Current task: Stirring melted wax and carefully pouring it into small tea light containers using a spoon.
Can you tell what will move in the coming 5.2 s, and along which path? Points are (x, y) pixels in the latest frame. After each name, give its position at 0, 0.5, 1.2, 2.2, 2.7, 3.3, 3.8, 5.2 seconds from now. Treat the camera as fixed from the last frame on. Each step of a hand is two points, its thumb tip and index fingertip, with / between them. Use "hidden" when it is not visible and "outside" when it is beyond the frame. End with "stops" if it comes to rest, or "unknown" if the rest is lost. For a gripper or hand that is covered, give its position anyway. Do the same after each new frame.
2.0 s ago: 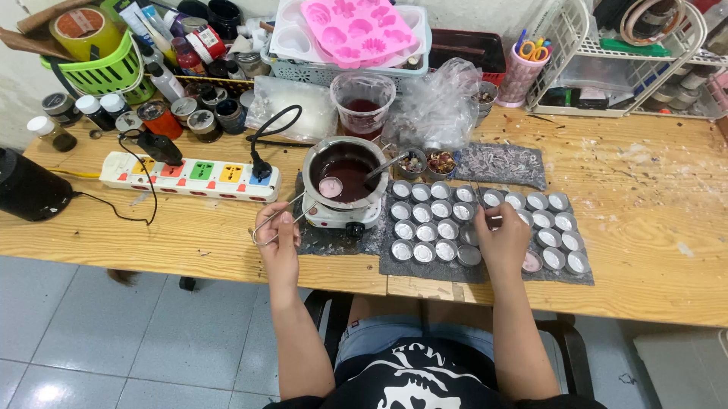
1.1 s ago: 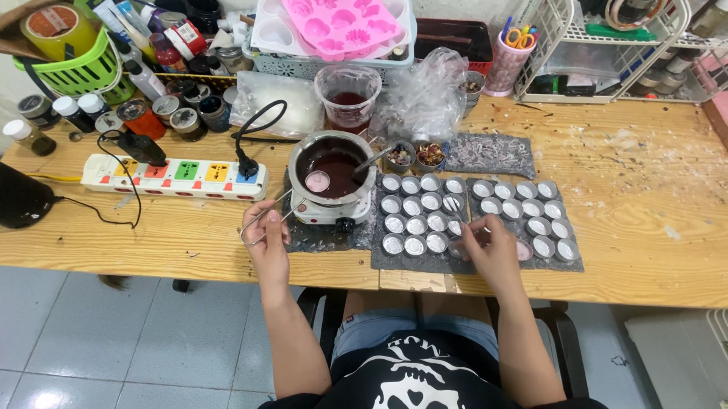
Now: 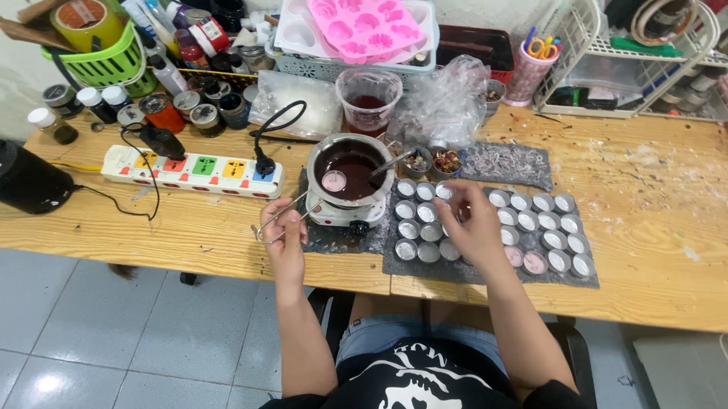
metal spoon: (388, 166) (374, 159) (370, 144) (363, 171) (359, 170) (360, 166) (363, 171) (367, 169)
left hand: (295, 212)/(291, 202) (292, 212)/(291, 204) (292, 214)/(293, 204) (287, 206)/(295, 201) (279, 202)/(290, 199) (280, 204)/(292, 199) (279, 204)/(292, 200) (285, 204)/(297, 199)
right hand: (436, 203)/(447, 187) (382, 149)/(376, 149) (400, 123)/(390, 129) (372, 176)/(363, 169) (375, 181)/(365, 171) (376, 175)/(367, 165) (375, 178)/(367, 173) (383, 161)/(381, 162)

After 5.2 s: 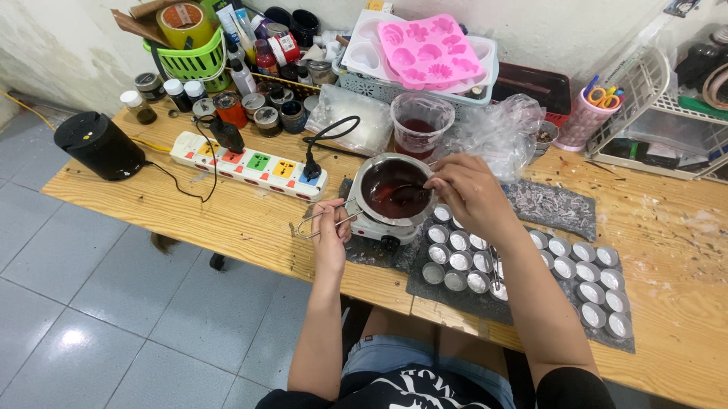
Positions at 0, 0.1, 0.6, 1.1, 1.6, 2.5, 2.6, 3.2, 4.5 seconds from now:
metal spoon: (414, 187) (414, 187) (406, 180) (410, 188) (417, 177) (421, 176) (423, 168) (410, 199) (423, 189)
right hand: (433, 182)/(430, 183) (428, 184)/(428, 180) (424, 190)/(420, 186) (424, 192)/(420, 187) (429, 184)/(428, 178) (451, 159)/(441, 165) (448, 163)/(440, 166) (419, 194)/(419, 192) (433, 190)/(434, 189)

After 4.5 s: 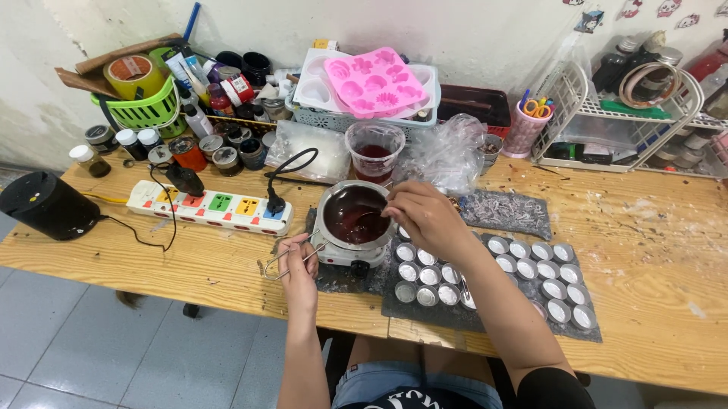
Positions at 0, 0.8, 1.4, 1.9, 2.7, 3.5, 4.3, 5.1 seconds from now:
metal tweezers: (463, 286) (463, 286) (463, 286) hidden hidden hidden hidden (428, 195)
metal spoon: (379, 212) (388, 209) (379, 190) (377, 171) (372, 153) (373, 180) (384, 174) (384, 174)
left hand: (294, 244)/(307, 238) (294, 221)/(307, 220) (294, 224)/(307, 223) (294, 223)/(308, 222) (293, 226)/(307, 224) (292, 229)/(307, 228) stops
right hand: (388, 212)/(389, 211) (394, 212)/(393, 211) (390, 207)/(394, 203) (390, 216)/(390, 207) (389, 208)/(387, 201) (401, 198)/(392, 202) (468, 201)/(472, 202) (440, 214)/(434, 196)

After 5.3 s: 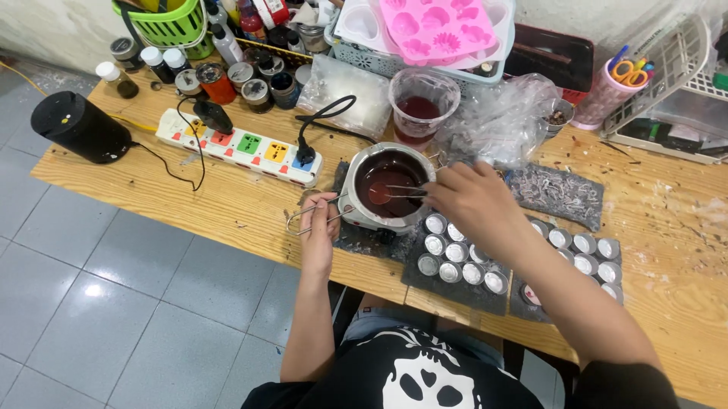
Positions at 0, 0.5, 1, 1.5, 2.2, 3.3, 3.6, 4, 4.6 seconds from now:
metal tweezers: (406, 191) (397, 183) (403, 176) (412, 192) (439, 212) (448, 211) (451, 213) (582, 213) (625, 226)
metal melting pot with wire handle: (391, 185) (391, 185) (391, 185) (391, 185) (384, 180) stops
aluminium tea light cup: (380, 194) (378, 188) (379, 195) (392, 201) (408, 201) (409, 196) (411, 197) (534, 181) (573, 209)
left hand: (323, 201)/(334, 197) (325, 202)/(337, 199) (326, 202)/(337, 199) (326, 206)/(336, 201) (325, 208)/(333, 204) (342, 218)/(338, 204) (342, 220)/(339, 208) (356, 233)/(353, 222) (316, 214)/(332, 208)
right hand: (428, 204)/(429, 192) (408, 186)/(412, 181) (415, 180)/(428, 173) (430, 202)/(437, 202) (454, 225)/(458, 224) (460, 224)/(464, 222) (463, 226)/(467, 224) (592, 222)/(595, 220) (636, 243)/(641, 245)

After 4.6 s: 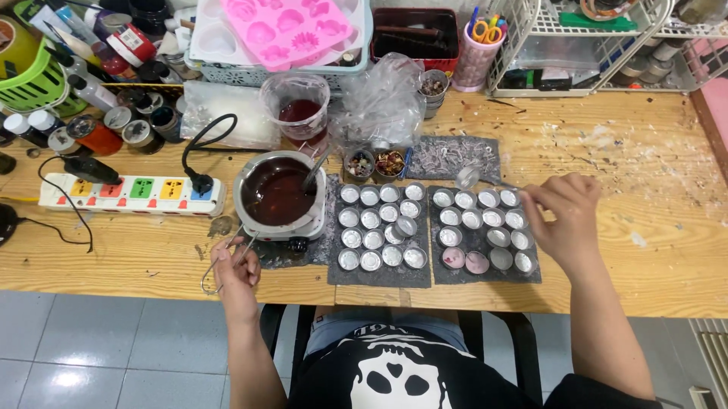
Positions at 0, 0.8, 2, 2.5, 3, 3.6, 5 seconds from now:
metal tweezers: (500, 184) (512, 226) (555, 195) (533, 209) stops
aluminium tea light cup: (468, 178) (483, 229) (475, 239) stops
aluminium tea light cup: (404, 227) (404, 227) (419, 238) (417, 237) (421, 237) (414, 232) (414, 232)
left hand: (220, 250)/(240, 239) (374, 270)/(373, 256) (425, 250)/(426, 233) (424, 259)/(421, 238) (426, 271)/(427, 235) (424, 274)/(409, 234) (390, 250)/(388, 231)
right hand: (521, 196)/(525, 197) (531, 235)/(536, 233) (560, 210)/(564, 215) (542, 217)/(546, 218) (479, 275)/(485, 258) (435, 274)/(442, 242) (424, 270)/(422, 261)

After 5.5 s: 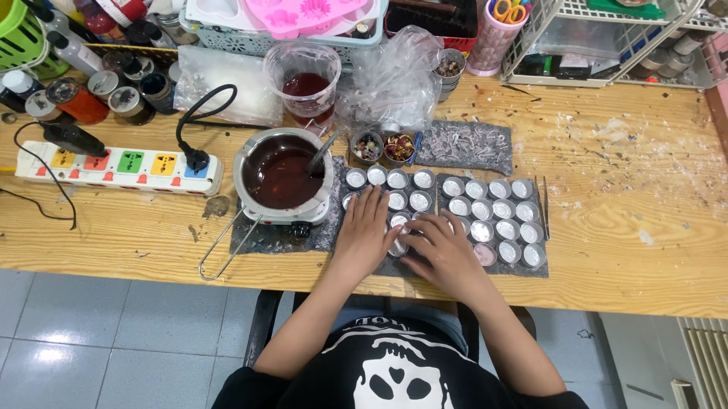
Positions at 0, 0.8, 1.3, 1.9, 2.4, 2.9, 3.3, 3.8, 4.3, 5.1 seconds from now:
left hand: (400, 228)/(382, 193) (389, 253)/(377, 221) (389, 247)/(369, 217) (384, 255)/(365, 220) (388, 251)/(365, 208) (436, 247)/(426, 211) (455, 240)/(448, 210) (454, 234)/(453, 214) (451, 229)/(443, 216) (449, 224)/(450, 212)
right hand: (404, 260)/(402, 237) (401, 263)/(398, 251) (401, 262)/(403, 249) (392, 233)/(378, 214) (408, 258)/(407, 228) (512, 226)/(511, 217) (511, 227)/(511, 219) (519, 232)/(517, 222) (494, 224)/(486, 216) (481, 228)/(481, 219)

